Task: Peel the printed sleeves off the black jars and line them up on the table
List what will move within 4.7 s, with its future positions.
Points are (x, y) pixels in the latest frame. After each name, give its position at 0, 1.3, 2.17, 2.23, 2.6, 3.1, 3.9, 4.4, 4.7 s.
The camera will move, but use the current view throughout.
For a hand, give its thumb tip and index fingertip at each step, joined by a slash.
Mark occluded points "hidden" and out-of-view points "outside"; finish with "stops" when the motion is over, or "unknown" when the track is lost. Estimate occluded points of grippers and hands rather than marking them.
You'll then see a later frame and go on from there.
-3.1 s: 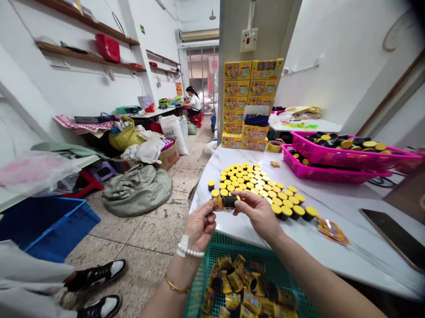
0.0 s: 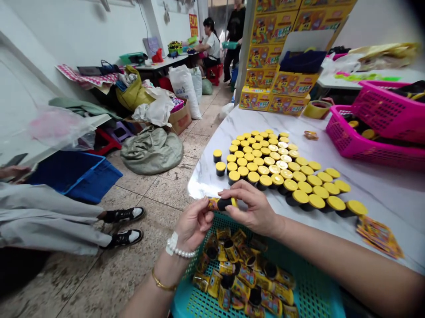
black jar with yellow lid: (226, 204) (223, 206) (223, 201) (224, 201) (216, 207) (221, 214) (219, 202) (224, 192) (222, 201)
yellow printed sleeve: (213, 204) (218, 205) (221, 201) (222, 201) (211, 207) (216, 209) (216, 199) (222, 192) (220, 201)
left hand: (211, 199)/(211, 203) (217, 200)/(223, 202) (227, 207)/(226, 196) (228, 209)/(229, 198) (218, 205)/(220, 204) (218, 212)/(222, 218) (220, 194)/(219, 205) (220, 184)/(222, 192) (226, 202)/(225, 197)
right hand: (228, 206)/(221, 197) (227, 217)/(221, 204) (226, 207)/(228, 200) (226, 207)/(227, 201) (225, 218)/(221, 202) (226, 220)/(221, 209) (224, 213)/(226, 202) (226, 200)/(229, 192) (224, 200)/(230, 202)

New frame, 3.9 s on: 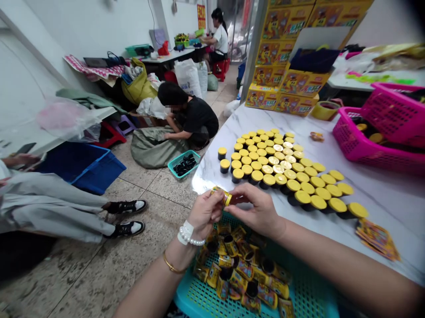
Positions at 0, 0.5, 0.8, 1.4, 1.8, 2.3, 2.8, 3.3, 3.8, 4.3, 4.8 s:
black jar with yellow lid: (223, 197) (229, 188) (226, 197) (224, 204) (226, 206) (223, 208) (218, 242) (244, 258) hidden hidden hidden
yellow printed sleeve: (220, 194) (226, 188) (224, 197) (221, 199) (223, 202) (221, 205) (216, 236) (244, 258) hidden hidden hidden
yellow printed sleeve: hidden hidden hidden hidden hidden hidden hidden hidden (373, 228) (373, 229) (294, 247)
left hand: (225, 190)/(223, 200) (225, 180)/(227, 188) (230, 198)/(229, 192) (223, 197)/(223, 206) (223, 198)/(226, 207) (221, 200)/(223, 210) (217, 227)/(221, 245) (240, 247)/(243, 277) (245, 258)/(242, 258) (253, 264)/(249, 260) (264, 270)/(255, 242)
right hand: (228, 208)/(230, 197) (230, 195)/(234, 188) (229, 196)/(234, 197) (229, 209)/(231, 205) (230, 207)/(229, 205) (229, 211)/(227, 208) (225, 245)/(219, 245) (259, 258)/(257, 240) (391, 228)/(390, 224) (379, 231)/(378, 231) (304, 253)/(302, 256)

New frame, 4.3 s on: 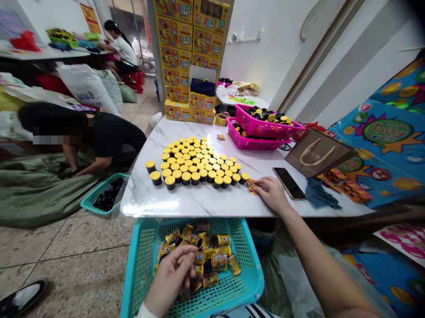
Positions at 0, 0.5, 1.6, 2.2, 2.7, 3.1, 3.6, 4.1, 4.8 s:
black jar with yellow lid: (170, 183) (170, 183) (170, 183) (170, 183) (170, 183) (170, 183) (170, 183) (170, 192) (170, 216)
yellow printed sleeve: (252, 185) (217, 218) (185, 244) (175, 252) (165, 248) (160, 254) (154, 255) (146, 227) (154, 224)
left hand: (196, 251)/(197, 252) (203, 249)/(195, 233) (163, 253)/(169, 257) (174, 254)/(177, 261) (158, 247)/(164, 250) (150, 246)/(159, 254) (155, 249)/(160, 257) (139, 226)/(138, 232) (150, 220)/(151, 225)
right hand: (255, 185)/(255, 185) (224, 219)/(223, 222) (189, 235)/(193, 247) (184, 251)/(185, 260) (177, 243)/(176, 248) (169, 247)/(175, 250) (164, 226)/(170, 230) (166, 196)/(164, 193) (165, 222)/(167, 210)

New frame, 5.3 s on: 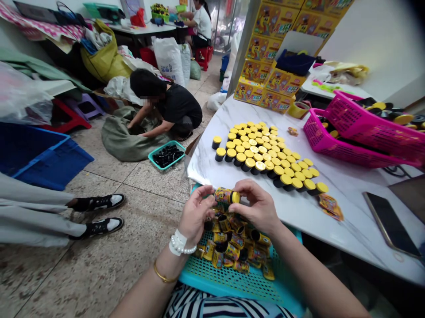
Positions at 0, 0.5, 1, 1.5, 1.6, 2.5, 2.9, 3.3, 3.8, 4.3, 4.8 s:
black jar with yellow lid: (229, 197) (234, 204) (232, 224) (233, 221) (234, 221) (237, 233) hidden hidden hidden hidden hidden
yellow printed sleeve: (223, 196) (229, 203) (229, 220) (232, 219) (233, 219) (237, 228) hidden hidden hidden hidden hidden
yellow printed sleeve: hidden hidden hidden hidden hidden hidden (347, 201) (331, 196) (259, 213) (251, 214) (244, 219)
left hand: (216, 197)/(214, 191) (241, 208)/(237, 199) (240, 223)/(236, 221) (233, 217)/(233, 223) (233, 214)/(233, 223) (239, 219)/(236, 247) (245, 226)/(235, 218) (242, 226)/(230, 214) (256, 218)/(253, 216) (238, 210)/(235, 216) (236, 221)/(238, 216)
right hand: (228, 206)/(233, 193) (236, 216)/(235, 198) (241, 225)/(240, 219) (242, 225)/(243, 220) (242, 225)/(240, 218) (243, 234)/(241, 232) (288, 211)/(286, 203) (330, 199)/(325, 202) (257, 218)/(255, 217) (252, 208)/(258, 226) (249, 214)/(256, 233)

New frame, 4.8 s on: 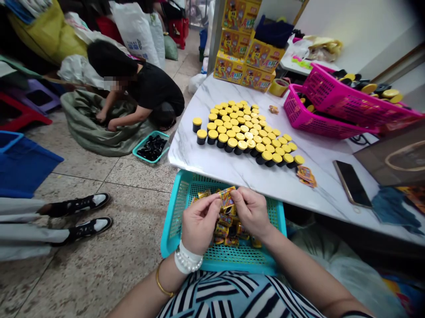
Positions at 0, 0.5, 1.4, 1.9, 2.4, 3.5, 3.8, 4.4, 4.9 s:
black jar with yellow lid: (241, 148) (241, 148) (230, 179) (227, 186) (226, 203) (222, 202) (224, 197) (230, 208) (230, 212)
yellow printed sleeve: (226, 197) (214, 195) (216, 184) (215, 188) (213, 202) (220, 202) (222, 197) (227, 206) (228, 207)
left hand: (220, 201)/(223, 196) (212, 195)/(209, 203) (215, 185)/(215, 184) (213, 187)/(213, 189) (221, 204)/(222, 197) (230, 204)/(228, 198) (228, 198)/(226, 189) (230, 209)/(229, 212) (233, 204)/(233, 213)
right hand: (232, 193)/(240, 209) (237, 163)/(239, 158) (234, 182)/(234, 173) (228, 193)/(227, 182) (227, 212)/(226, 196) (227, 207)/(227, 195) (231, 204)/(230, 193) (235, 215)/(234, 203) (235, 215)/(233, 210)

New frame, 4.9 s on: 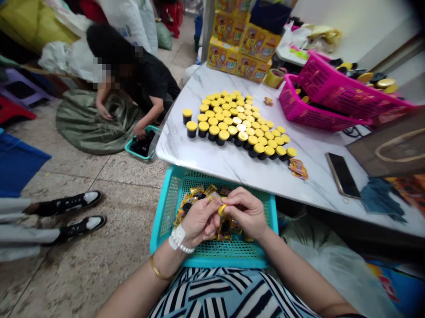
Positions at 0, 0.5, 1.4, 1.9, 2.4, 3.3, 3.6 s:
black jar with yellow lid: (219, 207) (233, 211) hidden hidden hidden hidden hidden
yellow printed sleeve: (216, 202) (233, 211) hidden hidden hidden hidden hidden
yellow printed sleeve: hidden (296, 165) (223, 204) (222, 176) (226, 189) (217, 197) (213, 198)
yellow printed sleeve: hidden (296, 165) (225, 194) (242, 161) (245, 164) stops
left hand: (221, 199)/(222, 208) (230, 210)/(224, 203) (221, 197)/(218, 200) (221, 177)/(219, 174) (213, 189)/(211, 191) (206, 199)/(210, 196) (203, 198)/(206, 197)
right hand: (223, 210)/(220, 205) (298, 163)/(296, 165) (227, 196)/(228, 193) (247, 164)/(252, 164) (228, 180)/(234, 195) (224, 190)/(228, 207) (222, 191)/(226, 207)

